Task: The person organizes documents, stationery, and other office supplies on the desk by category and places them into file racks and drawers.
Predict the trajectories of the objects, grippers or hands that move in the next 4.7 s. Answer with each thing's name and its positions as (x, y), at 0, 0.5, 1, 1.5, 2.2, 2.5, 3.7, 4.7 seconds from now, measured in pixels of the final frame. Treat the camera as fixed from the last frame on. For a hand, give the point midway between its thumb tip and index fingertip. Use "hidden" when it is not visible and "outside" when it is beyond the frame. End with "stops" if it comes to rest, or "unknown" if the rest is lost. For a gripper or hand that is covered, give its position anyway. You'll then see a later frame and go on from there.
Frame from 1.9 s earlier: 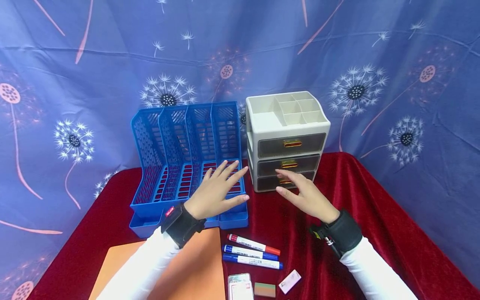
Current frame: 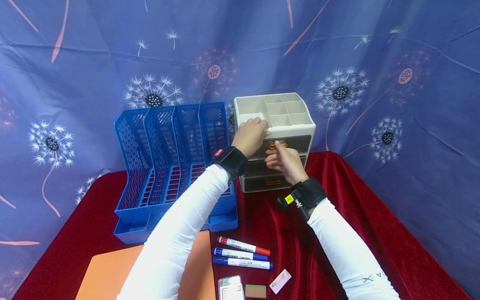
translucent top drawer with gold handle: (285, 144) (284, 145) (281, 145) (279, 150) (279, 152) (280, 153) (283, 164) (284, 166)
right hand: (276, 147) (275, 146) (274, 150) (276, 156) (277, 160) (277, 163) (284, 174) (266, 194)

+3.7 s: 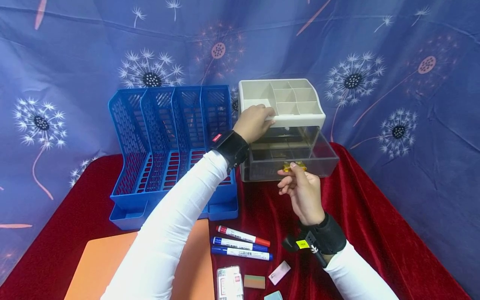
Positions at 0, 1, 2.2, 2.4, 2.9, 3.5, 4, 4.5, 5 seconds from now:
red whiteboard marker: (243, 236) (243, 236) (239, 235) (238, 234) (239, 236) (248, 236) (263, 221) (278, 202) (289, 160)
right hand: (292, 168) (271, 188) (252, 240) (252, 240) (254, 243) (264, 243) (279, 228) (294, 209) (306, 166)

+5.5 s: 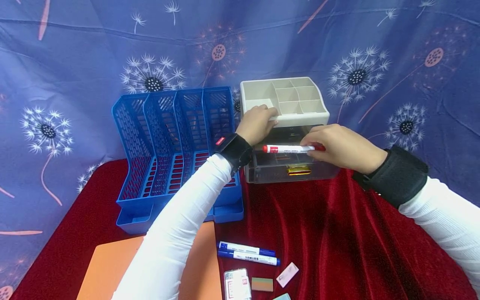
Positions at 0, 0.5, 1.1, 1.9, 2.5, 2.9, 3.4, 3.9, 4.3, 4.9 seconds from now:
red whiteboard marker: (294, 149) (290, 153) (284, 160) (287, 161) (287, 173) stops
right hand: (311, 152) (307, 154) (304, 161) (303, 164) (302, 159) (288, 166) (271, 236) (263, 254) (259, 259) (258, 258)

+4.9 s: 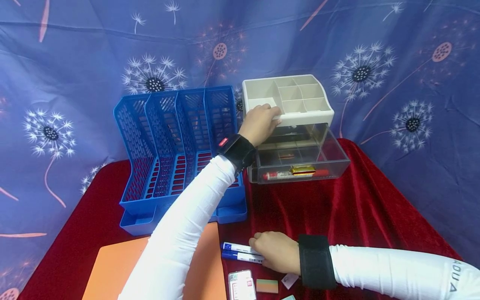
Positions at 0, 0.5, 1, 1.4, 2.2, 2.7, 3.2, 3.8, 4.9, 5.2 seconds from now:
blue whiteboard marker: (245, 249) (246, 250) (248, 249) (248, 249) (264, 232) (278, 208) (293, 158) (294, 146) (291, 160) (290, 161)
right hand: (262, 260) (263, 263) (262, 265) (262, 263) (283, 242) (294, 215) (310, 163) (311, 149) (306, 164) (305, 164)

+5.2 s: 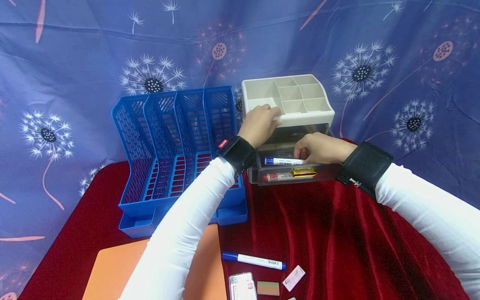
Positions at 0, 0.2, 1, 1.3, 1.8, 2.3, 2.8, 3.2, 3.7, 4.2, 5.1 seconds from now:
blue whiteboard marker: (254, 261) (254, 261) (254, 261) (254, 261) (254, 261) (254, 261) (252, 259) (253, 255) (271, 231) (289, 191) (301, 146)
right hand: (306, 164) (305, 164) (304, 154) (289, 184) (273, 244) (269, 265) (269, 270) (273, 262) (292, 234) (315, 193) (324, 148)

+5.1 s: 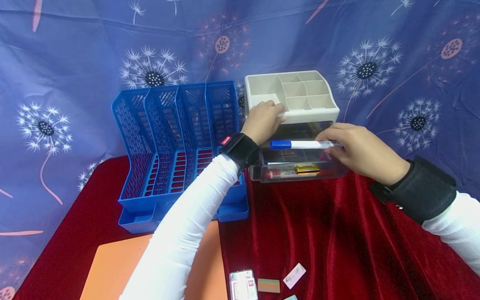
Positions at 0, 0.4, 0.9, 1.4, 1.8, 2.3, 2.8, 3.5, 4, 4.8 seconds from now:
blue whiteboard marker: (306, 144) (299, 148) (295, 155) (293, 159) stops
right hand: (329, 147) (321, 147) (316, 154) (313, 160) (312, 162) (313, 163) (313, 164) (312, 163) (314, 158) (316, 160)

